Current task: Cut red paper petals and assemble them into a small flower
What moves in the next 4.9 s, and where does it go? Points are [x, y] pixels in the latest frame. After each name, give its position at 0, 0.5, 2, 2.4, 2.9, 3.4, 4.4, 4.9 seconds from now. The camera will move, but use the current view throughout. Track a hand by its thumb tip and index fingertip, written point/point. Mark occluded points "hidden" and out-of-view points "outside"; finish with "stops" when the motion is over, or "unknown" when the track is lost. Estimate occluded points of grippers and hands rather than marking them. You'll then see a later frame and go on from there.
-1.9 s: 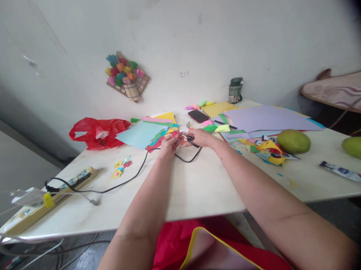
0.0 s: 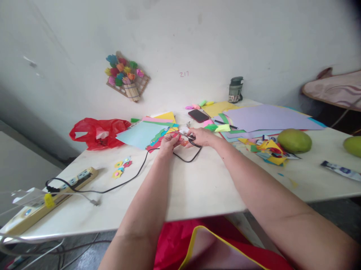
black-handled scissors: [188, 137] [188, 137] [188, 136] [187, 136] [187, 136] [186, 136] [192, 123] [188, 127]
small red paper piece: [177, 136] [177, 136] [177, 135] [177, 135] [177, 135] [176, 135] [181, 138] [183, 140]
left hand: [181, 136]/[178, 138] [181, 136]/[178, 139] [180, 135]/[178, 138] [181, 135]/[178, 137] [181, 134]/[179, 136] [180, 133]/[179, 136] [185, 138]/[179, 140] [187, 140]/[184, 143]
right hand: [185, 147]/[187, 137] [185, 147]/[187, 136] [184, 146]/[187, 138] [185, 145]/[187, 137] [185, 143]/[186, 137] [182, 145]/[185, 138] [189, 135]/[189, 128] [188, 137]/[186, 130]

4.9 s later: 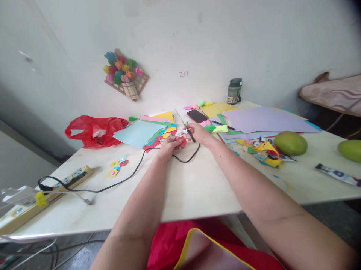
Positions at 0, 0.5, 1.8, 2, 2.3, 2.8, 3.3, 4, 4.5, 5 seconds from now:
black-handled scissors: [186, 127] [187, 127] [188, 130] [190, 130] [188, 137] [188, 136] [188, 139] stops
small red paper piece: [180, 140] [181, 140] [175, 135] stops
left hand: [184, 140]/[181, 143] [167, 127]/[177, 137] [179, 134]/[177, 136] [179, 134]/[177, 136] [179, 134]/[177, 136] [180, 135]/[176, 137] [180, 136]/[178, 138] [178, 137]/[176, 139] stops
right hand: [185, 137]/[184, 130] [186, 136]/[185, 129] [183, 132]/[186, 133] [187, 127]/[189, 135] [182, 138]/[188, 142] [182, 141]/[189, 144] [182, 143]/[188, 145] stops

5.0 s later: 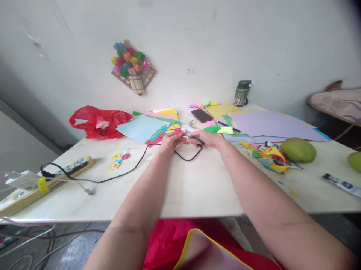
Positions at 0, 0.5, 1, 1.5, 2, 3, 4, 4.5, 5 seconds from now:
black-handled scissors: [192, 138] [192, 138] [192, 138] [192, 137] [195, 126] [191, 126] [191, 136] stops
right hand: [186, 143]/[191, 144] [186, 142]/[192, 144] [186, 142]/[192, 144] [186, 140]/[192, 143] [189, 135]/[192, 131] [188, 136]/[189, 129] [185, 141]/[191, 143] [186, 142]/[191, 143] [186, 143]/[191, 144]

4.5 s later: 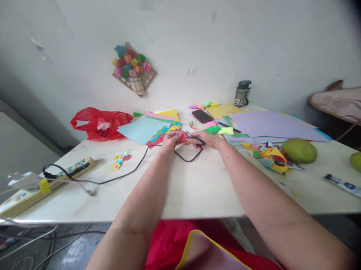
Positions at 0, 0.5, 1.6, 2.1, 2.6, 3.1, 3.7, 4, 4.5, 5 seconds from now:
black-handled scissors: [191, 138] [191, 138] [191, 139] [191, 138] [191, 133] [192, 127] [191, 126] [191, 129] [190, 136] [190, 136]
right hand: [187, 143]/[192, 144] [187, 144]/[192, 145] [187, 141]/[193, 145] [187, 142]/[191, 144] [188, 138]/[191, 140] [185, 136]/[189, 131] [189, 136]/[188, 128] [186, 139]/[187, 133] [186, 138]/[190, 142] [186, 140]/[190, 143]

